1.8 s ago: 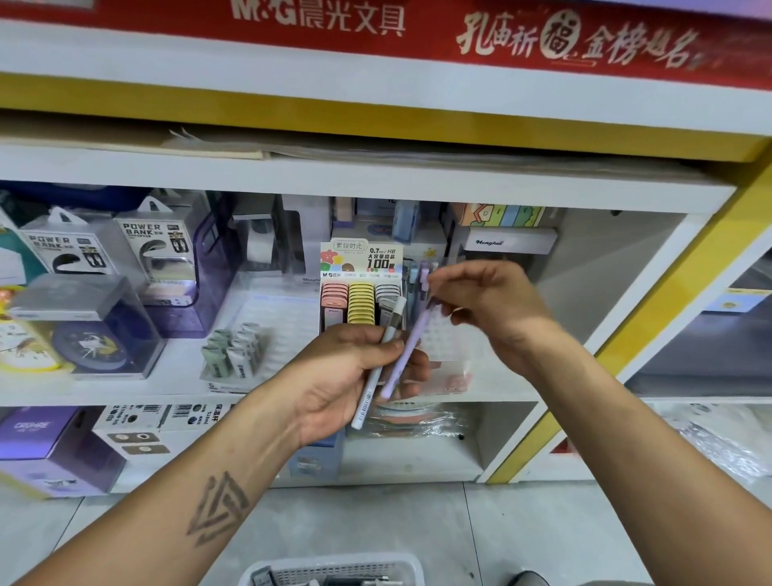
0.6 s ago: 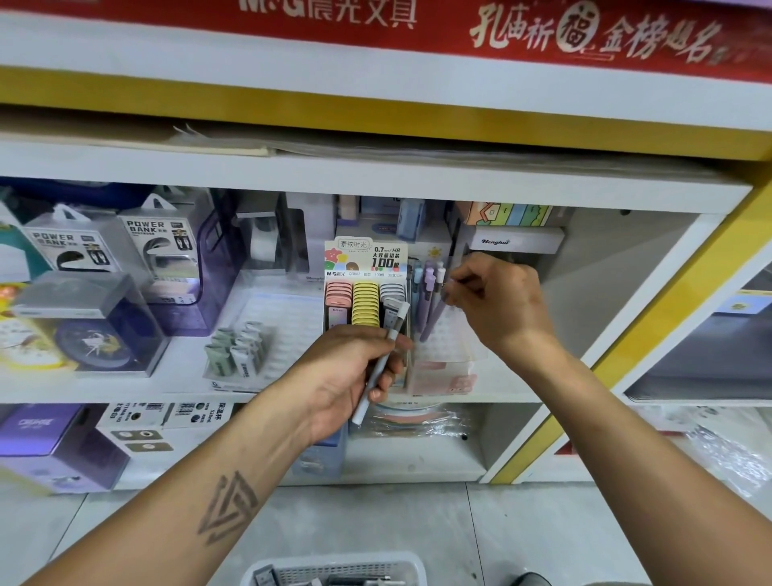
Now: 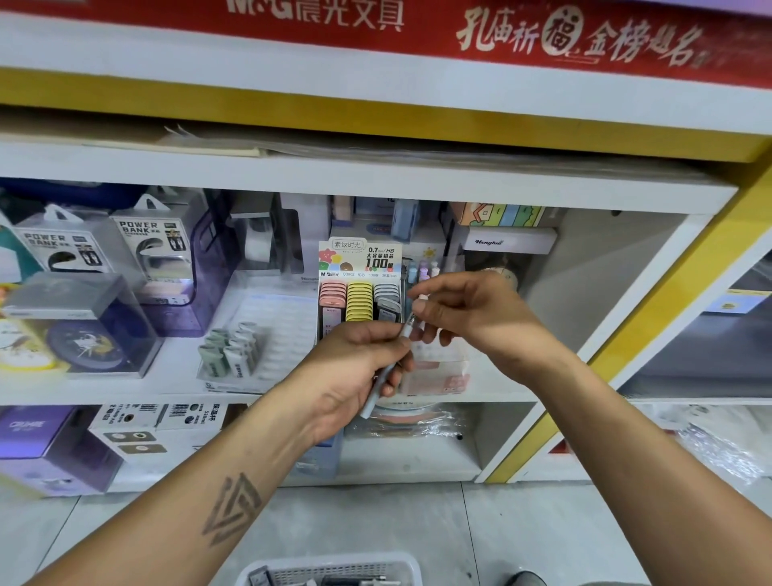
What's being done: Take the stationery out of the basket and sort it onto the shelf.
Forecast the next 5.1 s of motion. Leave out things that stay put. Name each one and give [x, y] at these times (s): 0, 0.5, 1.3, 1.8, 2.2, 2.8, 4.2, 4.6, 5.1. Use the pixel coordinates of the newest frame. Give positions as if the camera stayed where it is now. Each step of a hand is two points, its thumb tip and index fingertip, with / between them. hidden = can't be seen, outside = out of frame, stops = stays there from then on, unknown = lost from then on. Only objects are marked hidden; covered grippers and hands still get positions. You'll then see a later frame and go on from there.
grey mechanical pencil: [392, 360] [447, 303] [439, 302] [432, 300] hidden hidden hidden hidden hidden
white rectangular eraser: hidden hidden hidden hidden hidden hidden hidden [365, 574] [346, 569]
left hand: [408, 348]/[422, 345] [403, 379]/[414, 371] [397, 382]/[414, 370] [398, 383]/[415, 368] [375, 437]/[387, 428] outside outside outside outside
right hand: [418, 304]/[413, 297] [465, 279]/[467, 277] [466, 279]/[465, 285] [452, 290]/[440, 283] [411, 385]/[392, 383] outside outside outside outside

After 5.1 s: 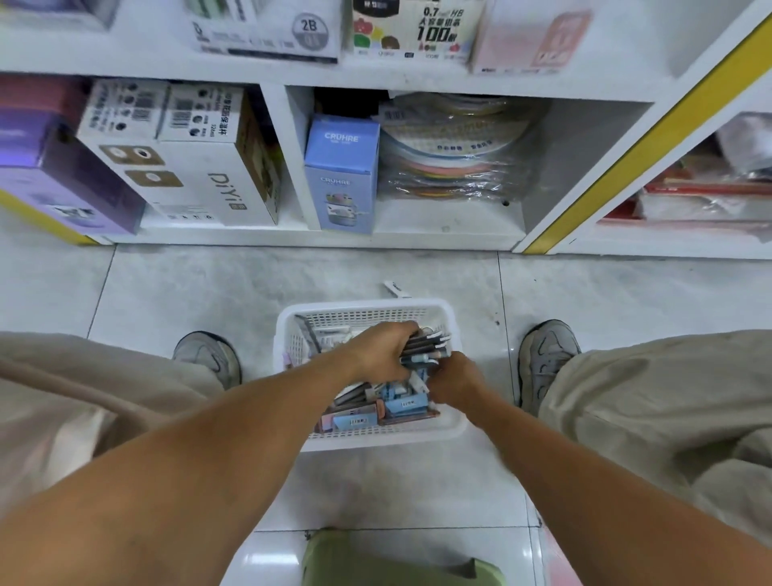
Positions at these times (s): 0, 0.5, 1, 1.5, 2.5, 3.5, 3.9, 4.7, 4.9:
bunch of pencils and lead cases: [410, 348] [395, 312] [356, 304] [347, 304] [333, 291] outside outside outside outside
white rectangular eraser: [396, 290] [396, 290] [396, 290] [396, 290] [380, 264] outside outside outside outside
left hand: [409, 375]/[416, 352] [422, 324]/[416, 313] [379, 292]/[375, 293] [373, 299]/[369, 299] [356, 282]/[350, 285] outside outside outside outside
right hand: [437, 379]/[432, 380] [426, 351]/[415, 331] [387, 394]/[379, 369] [422, 348]/[415, 337] [395, 274]/[396, 271] outside outside outside outside

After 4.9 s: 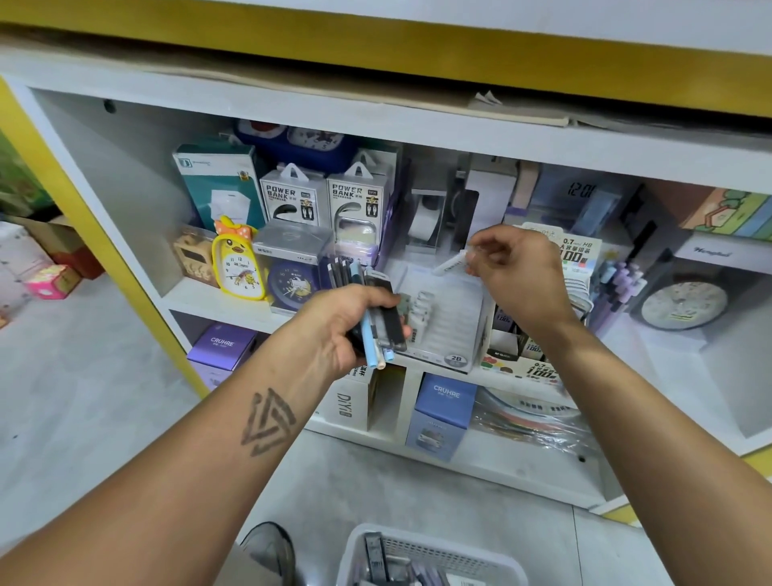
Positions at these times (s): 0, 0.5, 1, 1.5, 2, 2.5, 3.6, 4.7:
bunch of pencils and lead cases: [368, 317] [363, 319] [361, 320] [363, 320] [365, 323] [375, 320] [526, 326] [548, 336]
white rectangular eraser: [452, 262] [437, 286] [425, 293] [425, 293] [423, 301] hidden hidden hidden
grey pencil lead case: hidden hidden hidden hidden hidden [393, 315] [637, 321] [587, 335]
light blue mechanical pencil: hidden hidden hidden hidden hidden hidden [547, 332] [567, 346]
light blue mechanical pencil: hidden hidden hidden hidden hidden hidden [520, 333] [533, 343]
left hand: [400, 308]/[401, 312] [394, 311]/[391, 314] [391, 310]/[389, 312] [394, 309]/[391, 312] [396, 310]/[392, 312] [408, 310]/[406, 311] [575, 318]/[562, 321] [587, 328]/[587, 329]
right hand: [474, 255]/[470, 248] [455, 282]/[444, 269] [439, 280]/[429, 270] [440, 277]/[430, 269] [440, 289]/[423, 282] [409, 319]/[401, 290] [653, 321]/[658, 306] [590, 296]/[579, 296]

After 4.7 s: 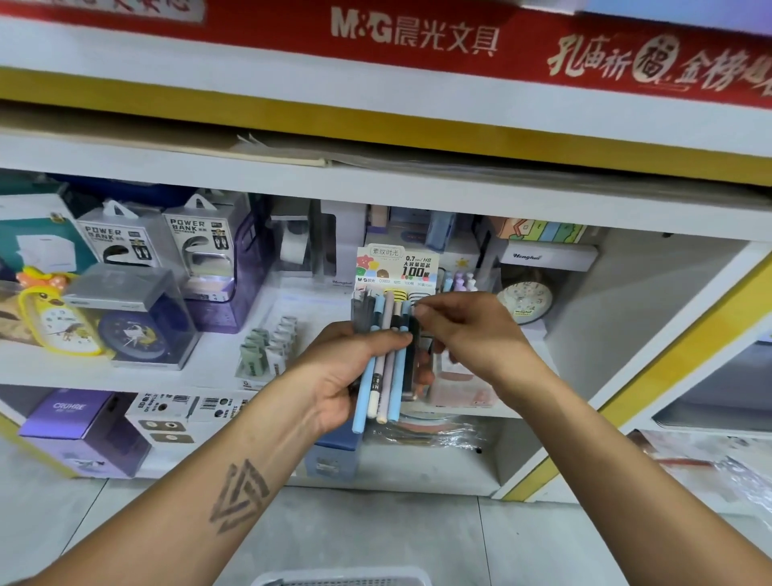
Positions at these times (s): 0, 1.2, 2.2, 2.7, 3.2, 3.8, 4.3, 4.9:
bunch of pencils and lead cases: [381, 355] [355, 347] [361, 353] [392, 361] [400, 362] [392, 364] [392, 362] [403, 369]
grey pencil lead case: [411, 350] [442, 331] [420, 334] hidden hidden hidden hidden hidden
light blue mechanical pencil: [399, 362] [377, 351] [382, 363] [413, 373] [470, 312] [452, 314] [447, 313] hidden
pale pink mechanical pencil: hidden hidden hidden hidden [416, 380] [408, 382] [411, 377] [487, 329]
pink pencil with white cap: [381, 355] [359, 348] [365, 353] [397, 360] [407, 360] [398, 362] [399, 363] [417, 374]
light blue mechanical pencil: [368, 365] [347, 355] [353, 361] [382, 367] [395, 366] [386, 369] [385, 372] [401, 378]
left hand: [412, 343]/[417, 343] [384, 342]/[385, 336] [391, 349]/[392, 342] [424, 352]/[431, 347] [428, 354]/[431, 356] [424, 358]/[422, 354] [431, 359]/[429, 353] [443, 359]/[440, 367]
right hand: [419, 311]/[412, 311] [462, 288]/[457, 287] [444, 306]/[431, 303] [428, 323]/[428, 310] [499, 281]/[495, 271] [471, 296]/[465, 293] [462, 293]/[460, 301] [520, 286]/[519, 274]

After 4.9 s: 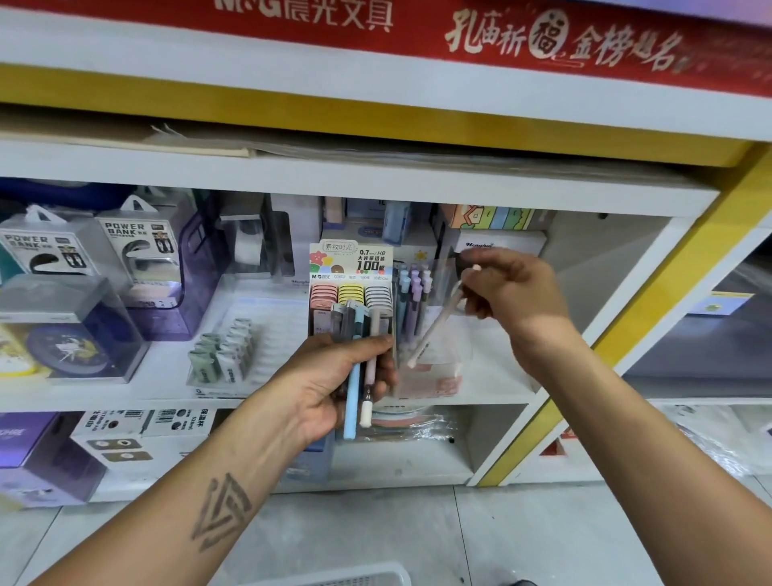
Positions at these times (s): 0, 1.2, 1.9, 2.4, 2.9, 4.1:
bunch of pencils and lead cases: [356, 364] [354, 360] [364, 360] [341, 336] [332, 333] [363, 348]
pale pink mechanical pencil: [440, 318] [435, 298] hidden hidden hidden hidden
pink pencil with white cap: [370, 367] [375, 365] [390, 365] [374, 330] [376, 283] [433, 294]
light blue mechanical pencil: [355, 372] [348, 372] [358, 373] [350, 348] [347, 341] [381, 375]
left hand: [395, 350]/[394, 358] [385, 356]/[391, 359] [403, 352]/[406, 353] [380, 315]/[387, 318] [379, 310]/[380, 312] [390, 352]/[396, 348]
right hand: [469, 274]/[468, 262] [462, 281]/[457, 287] [410, 314]/[409, 314] [382, 366]/[395, 365] [433, 291]/[429, 286] [451, 284]/[441, 269]

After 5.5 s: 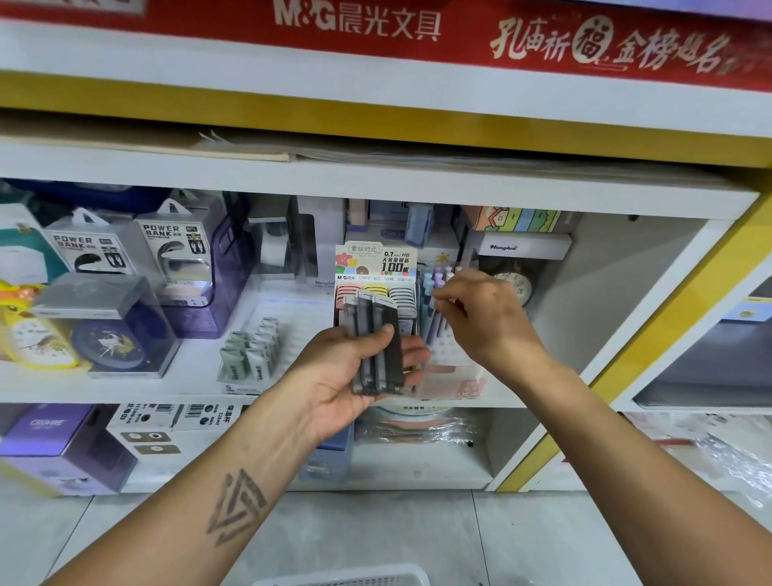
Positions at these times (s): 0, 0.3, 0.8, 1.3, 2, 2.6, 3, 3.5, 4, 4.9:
bunch of pencils and lead cases: [374, 346] [384, 343] [331, 333] [345, 341] [363, 344] hidden hidden hidden hidden hidden
grey pencil lead case: [390, 346] [401, 340] [422, 306] [405, 342] hidden hidden hidden hidden hidden hidden
grey pencil lead case: hidden hidden hidden [359, 338] [380, 345] [420, 322] [410, 336] [406, 327] [403, 346] hidden
grey pencil lead case: hidden hidden hidden [332, 343] [348, 345] [346, 338] [348, 347] [353, 350] [359, 351] [410, 339]
left hand: [395, 338]/[407, 338] [419, 346]/[416, 338] [345, 307]/[358, 313] [358, 328]/[368, 329] [387, 345]/[390, 334] [367, 323]/[381, 323] [354, 308]/[370, 328] [357, 315]/[380, 329] [361, 321]/[377, 330] [370, 356]/[387, 319]
right hand: [442, 297]/[435, 301] [406, 301]/[413, 308] [435, 288]/[426, 268] [413, 316]/[408, 306] [400, 300]/[390, 291] [437, 284]/[433, 274] [414, 308]/[406, 300] [411, 301]/[411, 293] [412, 317]/[403, 321] [414, 319]/[409, 306]

